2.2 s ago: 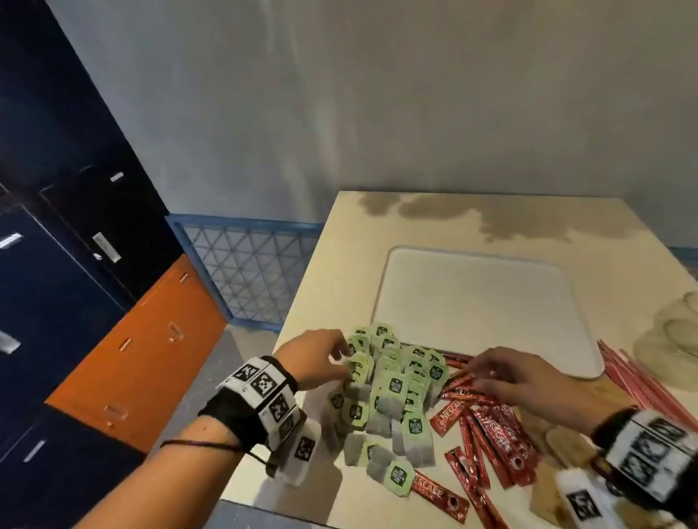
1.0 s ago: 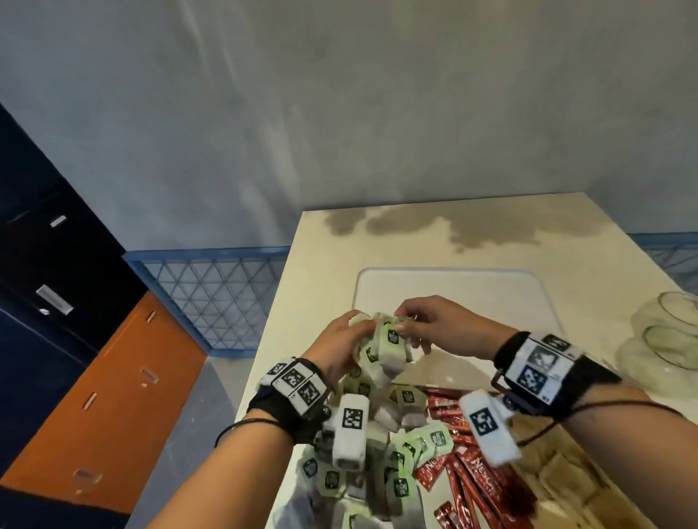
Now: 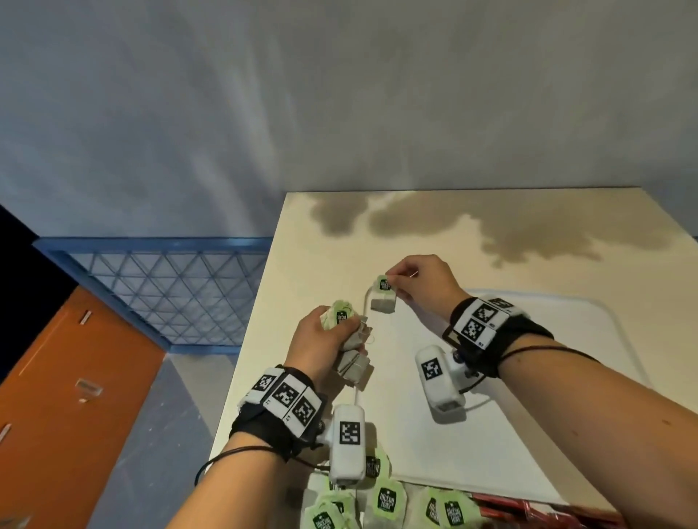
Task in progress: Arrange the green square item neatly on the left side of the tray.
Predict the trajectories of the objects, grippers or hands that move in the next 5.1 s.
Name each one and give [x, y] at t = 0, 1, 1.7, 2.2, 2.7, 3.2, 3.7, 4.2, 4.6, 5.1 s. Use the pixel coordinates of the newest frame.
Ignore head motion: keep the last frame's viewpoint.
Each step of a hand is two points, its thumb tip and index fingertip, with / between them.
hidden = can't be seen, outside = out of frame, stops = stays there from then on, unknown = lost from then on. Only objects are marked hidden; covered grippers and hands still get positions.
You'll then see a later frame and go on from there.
bunch of green-tagged tea bags: [347, 336] [385, 342] [363, 349] [387, 347] [404, 341] [378, 307] [360, 318] [370, 332] [337, 342] [344, 324]
green-tagged tea bag: hidden [424, 319] [409, 292] stops
green-tagged tea bag: hidden hidden hidden hidden [424, 318] [440, 310] [426, 286] [430, 280] stops
green-tagged tea bag: hidden hidden hidden hidden hidden hidden hidden [396, 324] [378, 313] [378, 311]
left hand: [355, 317]/[351, 320] [398, 322]/[398, 321] [373, 332]/[372, 340] [405, 333]/[400, 333] [419, 326]/[422, 321] [385, 307]/[388, 312] [368, 318]/[371, 324] [390, 327]/[392, 330] [342, 345]/[353, 336] [358, 328]/[361, 330]
right hand: [391, 281]/[391, 282] [429, 306]/[426, 310] [417, 288]/[418, 292] [411, 284]/[410, 282] [432, 311]/[430, 306] [453, 305]/[454, 305] [434, 285]/[436, 282] [405, 312]/[404, 315] [386, 296]/[385, 301] [367, 306]/[365, 308]

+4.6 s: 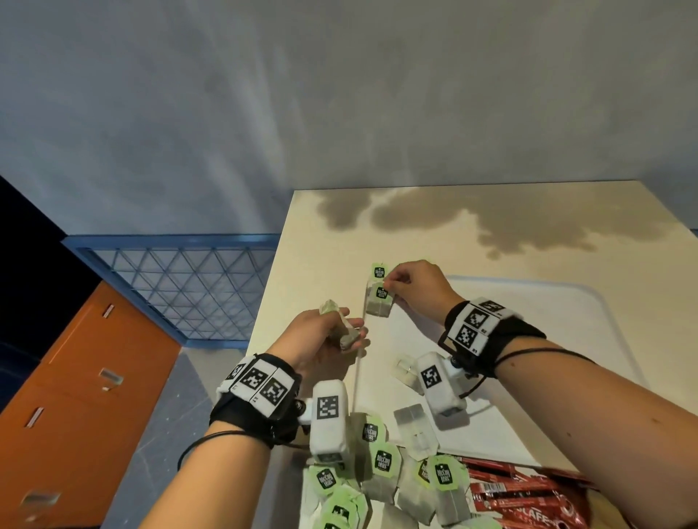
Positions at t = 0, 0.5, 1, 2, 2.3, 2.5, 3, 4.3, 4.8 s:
bunch of green-tagged tea bags: [339, 324] [345, 307] hidden hidden hidden hidden hidden hidden hidden
green-tagged tea bag: hidden [362, 311] [413, 305] [405, 289] stops
green-tagged tea bag: hidden hidden [341, 301] [434, 303] [425, 291] [427, 288] [427, 288] [427, 288] hidden
green-tagged tea bag: [408, 373] [408, 373] [408, 373] [408, 373] [408, 373] [408, 373] [430, 367] [416, 325] [425, 299]
green-tagged tea bag: [417, 430] [417, 430] [417, 430] [417, 430] [417, 430] [417, 430] [421, 427] [391, 316] [367, 310]
left hand: [344, 326]/[354, 318] [359, 311]/[361, 313] [339, 296]/[356, 296] [381, 320]/[381, 298] [377, 306]/[381, 292] [390, 342]/[386, 325] [410, 438]/[423, 394] [406, 327]/[410, 320] [367, 300]/[379, 307]
right hand: [386, 283]/[385, 288] [367, 290]/[365, 292] [421, 287]/[419, 296] [440, 294]/[442, 298] [431, 285]/[437, 279] [412, 321]/[423, 307] [427, 379]/[431, 365] [423, 319]/[424, 319] [434, 287]/[437, 294]

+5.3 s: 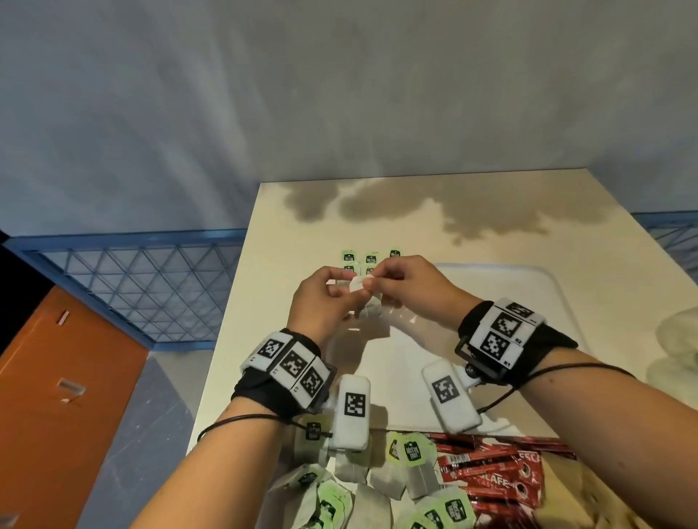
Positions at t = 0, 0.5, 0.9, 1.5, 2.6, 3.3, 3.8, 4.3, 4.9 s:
green-tagged tea bag: [363, 290] [364, 291] [372, 302] [371, 284] stops
bunch of green-tagged tea bags: hidden hidden hidden [328, 428] [311, 406] [326, 328] [308, 307] [346, 308] [348, 301]
green-tagged tea bag: hidden hidden hidden [353, 450] [358, 471] [353, 354] [343, 294] [344, 279] [344, 279]
left hand: [367, 293]/[354, 279] [362, 291]/[371, 296] [345, 304]/[348, 297] [290, 350]/[292, 339] [312, 406]/[312, 419] [329, 335]/[330, 330] [310, 308]/[307, 309] [348, 307]/[348, 308] [348, 300]/[350, 300]
right hand: [365, 282]/[369, 289] [374, 274]/[376, 266] [381, 282]/[381, 290] [365, 331]/[369, 326] [352, 436]/[359, 443] [366, 338]/[366, 329] [353, 280]/[349, 277] [403, 264]/[413, 259] [403, 273]/[403, 274]

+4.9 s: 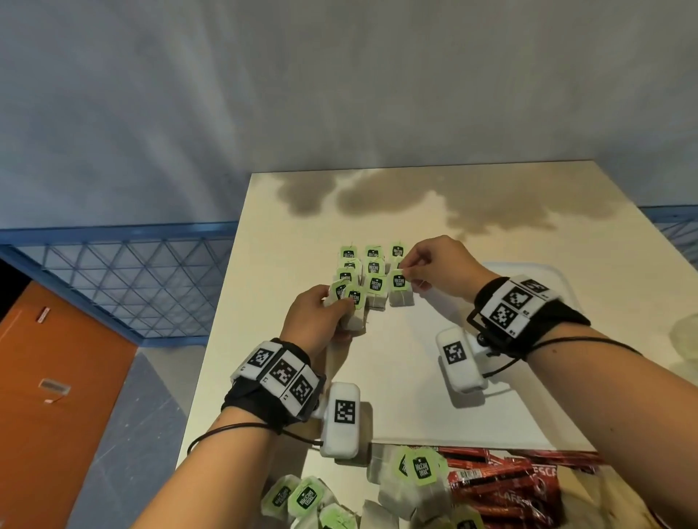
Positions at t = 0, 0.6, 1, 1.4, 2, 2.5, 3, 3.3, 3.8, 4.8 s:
bunch of green-tagged tea bags: [349, 302] [371, 301] [359, 287] [340, 302] [350, 309] hidden hidden hidden hidden hidden
green-tagged tea bag: hidden hidden [378, 300] [406, 306] [401, 292] [397, 281] stops
green-tagged tea bag: hidden hidden hidden hidden hidden [383, 318] [376, 295] stops
green-tagged tea bag: hidden hidden hidden hidden hidden [321, 309] [325, 321] [360, 304] [350, 304] [353, 284]
left hand: [349, 302]/[350, 302] [373, 297]/[374, 296] [374, 292]/[370, 284] [343, 300]/[347, 306] [357, 315]/[344, 300] [320, 309]/[327, 312] [325, 308]/[323, 299] [351, 283]/[358, 294] [338, 294]/[340, 302] [370, 308]/[362, 300]
right hand: [407, 272]/[407, 273] [406, 265]/[405, 267] [380, 284]/[384, 289] [411, 297]/[418, 301] [380, 267]/[381, 260] [381, 307]/[388, 310] [365, 286]/[370, 261] [354, 317]/[359, 309] [403, 299]/[404, 291] [402, 277]/[400, 271]

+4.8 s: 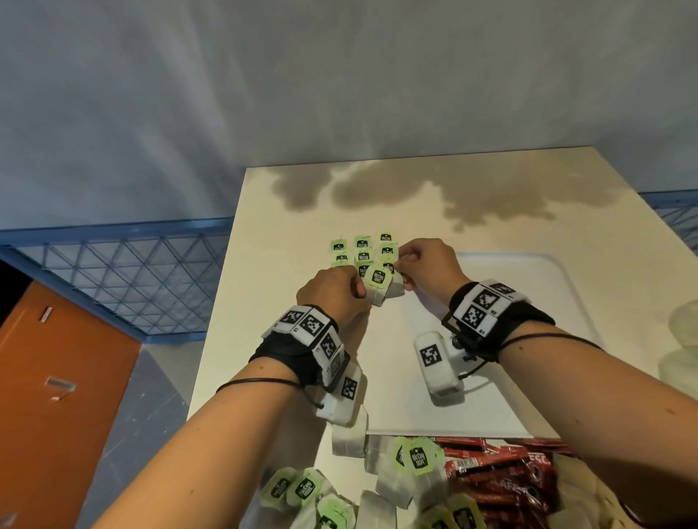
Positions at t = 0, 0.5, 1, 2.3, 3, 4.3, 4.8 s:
bunch of green-tagged tea bags: hidden [352, 441] [358, 442] [371, 506] [385, 522] [353, 390] [323, 314]
green-tagged tea bag: hidden hidden hidden hidden hidden [382, 396] [407, 312]
left hand: [366, 301]/[358, 293] [347, 415]/[315, 429] [359, 476]/[336, 471] outside/[333, 485] [318, 444]/[317, 433] [370, 399]/[368, 395] [336, 315]/[335, 312]
right hand: [399, 269]/[397, 263] [399, 379]/[400, 368] [359, 450]/[356, 424] [375, 509]/[382, 500] [389, 520]/[394, 508] [401, 391]/[391, 375] [418, 311]/[419, 311]

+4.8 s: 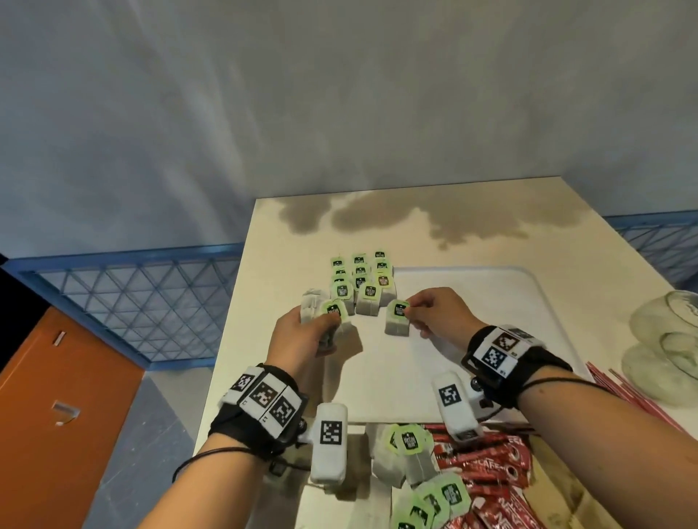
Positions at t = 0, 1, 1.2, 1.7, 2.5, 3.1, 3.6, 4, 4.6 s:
bunch of green-tagged tea bags: [325, 315] [335, 317] [334, 317] [306, 345] [337, 335] [359, 338] [340, 349] [315, 347] [340, 336]
green-tagged tea bag: [398, 317] [385, 300] [385, 298] stops
green-tagged tea bag: [335, 314] [348, 316] [353, 316] [354, 325] [340, 305] stops
green-tagged tea bag: hidden hidden hidden hidden [344, 318] [369, 330] [374, 345] [364, 309] hidden
left hand: [336, 316]/[335, 314] [344, 318]/[345, 310] [352, 319]/[353, 312] [307, 321]/[318, 332] [345, 332]/[348, 326] [384, 336]/[373, 333] [356, 337]/[354, 338] [320, 331]/[330, 336] [341, 337]/[349, 325]
right hand: [408, 316]/[409, 315] [378, 289]/[381, 283] [357, 311]/[359, 311] [359, 318]/[365, 315] [349, 311]/[350, 313] [381, 319]/[385, 330] [378, 331]/[382, 335] [368, 297]/[370, 300] [357, 307]/[357, 307]

